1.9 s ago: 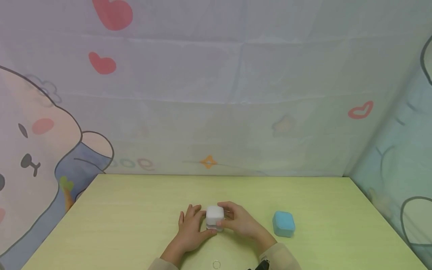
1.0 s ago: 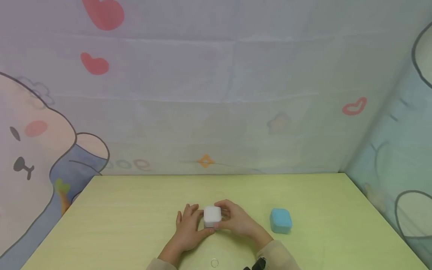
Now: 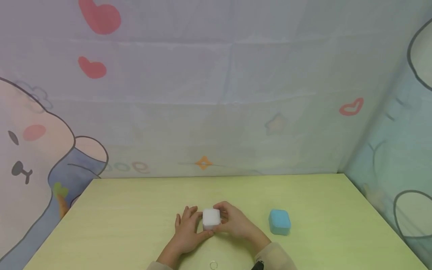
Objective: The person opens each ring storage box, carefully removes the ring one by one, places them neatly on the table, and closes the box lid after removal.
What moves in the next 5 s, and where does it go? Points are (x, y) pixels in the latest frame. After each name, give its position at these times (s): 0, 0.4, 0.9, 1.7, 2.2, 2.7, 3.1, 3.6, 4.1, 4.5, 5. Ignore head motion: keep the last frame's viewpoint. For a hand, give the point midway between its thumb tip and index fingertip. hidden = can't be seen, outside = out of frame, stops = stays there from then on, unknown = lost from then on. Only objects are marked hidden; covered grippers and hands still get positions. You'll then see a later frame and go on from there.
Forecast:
left hand: (208, 217) (208, 217) (208, 214) (211, 212) (214, 214) (218, 214) (222, 216) (229, 216) (234, 217) (238, 218) (243, 218)
right hand: (212, 212) (211, 212) (212, 211) (217, 210) (224, 209) (230, 208) (235, 207) (241, 207) (247, 206) (250, 205) (257, 204)

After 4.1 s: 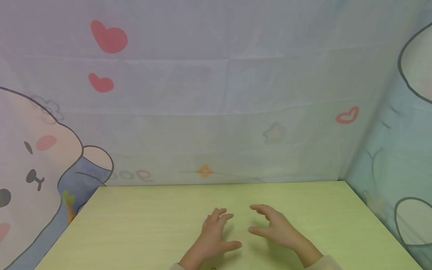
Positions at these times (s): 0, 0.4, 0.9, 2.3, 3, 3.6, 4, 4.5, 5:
left hand: (234, 222) (238, 224) (243, 224) (258, 227) (266, 229) (269, 225) stops
right hand: (246, 212) (249, 211) (256, 210) (270, 211) (277, 213) (275, 216) (274, 218) stops

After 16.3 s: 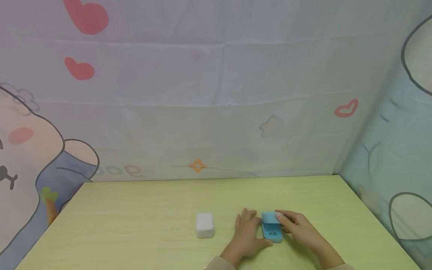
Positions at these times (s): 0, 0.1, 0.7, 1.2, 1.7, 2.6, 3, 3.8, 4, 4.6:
blue ring box: (272, 227) (272, 226) (272, 224) (271, 223) (268, 221) stops
right hand: (271, 207) (270, 207) (274, 206) (273, 206) (271, 208) (270, 211) (268, 214) (265, 220) stops

